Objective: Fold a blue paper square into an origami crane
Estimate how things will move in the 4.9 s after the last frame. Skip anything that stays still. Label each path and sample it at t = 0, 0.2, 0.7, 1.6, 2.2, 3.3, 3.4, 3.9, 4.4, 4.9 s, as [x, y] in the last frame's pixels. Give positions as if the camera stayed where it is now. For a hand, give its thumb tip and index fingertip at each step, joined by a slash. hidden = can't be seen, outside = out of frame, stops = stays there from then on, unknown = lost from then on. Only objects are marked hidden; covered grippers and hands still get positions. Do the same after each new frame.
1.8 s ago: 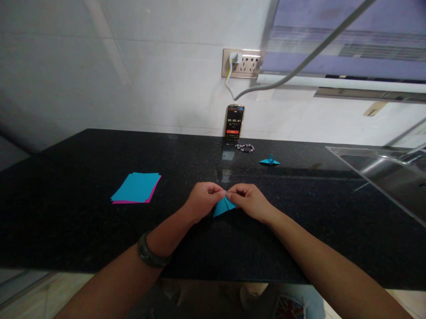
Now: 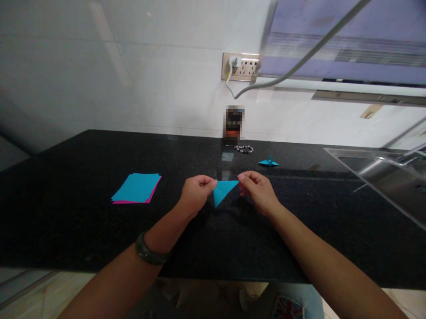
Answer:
folded blue origami paper: [223, 191] [223, 197] [223, 202] [231, 184] [229, 182] [239, 199] [239, 200] [233, 190] [232, 191] [229, 190]
left hand: [217, 182]/[215, 184] [221, 188]/[221, 191] [223, 191]/[224, 194] [228, 193]/[225, 195] [225, 190]/[223, 193] [230, 199]/[229, 203] [230, 199]/[229, 203] [226, 191]/[225, 194] [226, 190]/[225, 195] [223, 185]/[223, 193]
right hand: [238, 179]/[237, 182] [232, 187]/[229, 185] [231, 194]/[230, 199] [229, 194]/[229, 195] [232, 195]/[232, 200] [232, 189]/[234, 193] [234, 185]/[237, 192] [235, 183]/[237, 192] [229, 190]/[231, 200] [233, 188]/[232, 191]

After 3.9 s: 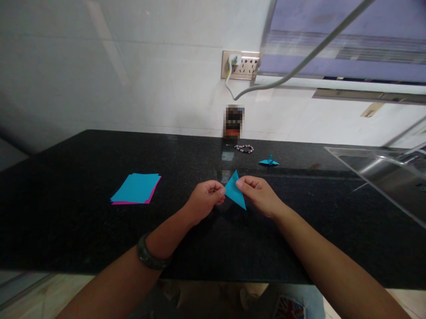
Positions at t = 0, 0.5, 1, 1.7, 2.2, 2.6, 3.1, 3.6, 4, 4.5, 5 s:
left hand: [228, 191]/[227, 195] [228, 190]/[227, 195] [224, 185]/[224, 193] stops
right hand: [237, 183]/[239, 192] [231, 191]/[233, 200] [235, 188]/[234, 191] stops

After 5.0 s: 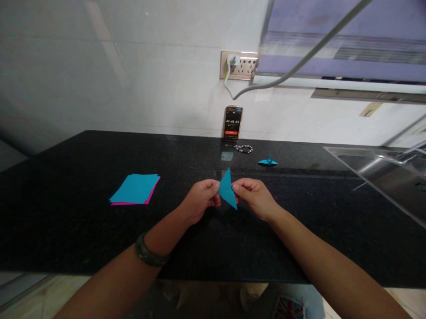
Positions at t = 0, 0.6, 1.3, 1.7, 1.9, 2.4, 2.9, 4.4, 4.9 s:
folded blue origami paper: [227, 189] [227, 188] [227, 190] [231, 190] [236, 194] [233, 198] [234, 200] [227, 182] [229, 182]
left hand: [221, 184]/[220, 193] [220, 183]/[220, 191] [222, 185]/[221, 194] [224, 186]/[226, 190] [227, 191]/[232, 194] [227, 188]/[227, 200] [228, 190]/[226, 202] [228, 190]/[227, 195] [230, 191]/[228, 197]
right hand: [233, 188]/[231, 193] [233, 187]/[233, 186] [233, 189]/[230, 190] [231, 192]/[229, 187] [231, 194]/[229, 190] [235, 196]/[227, 192] [233, 198]/[227, 189] [236, 182]/[231, 179] [231, 187]/[230, 188]

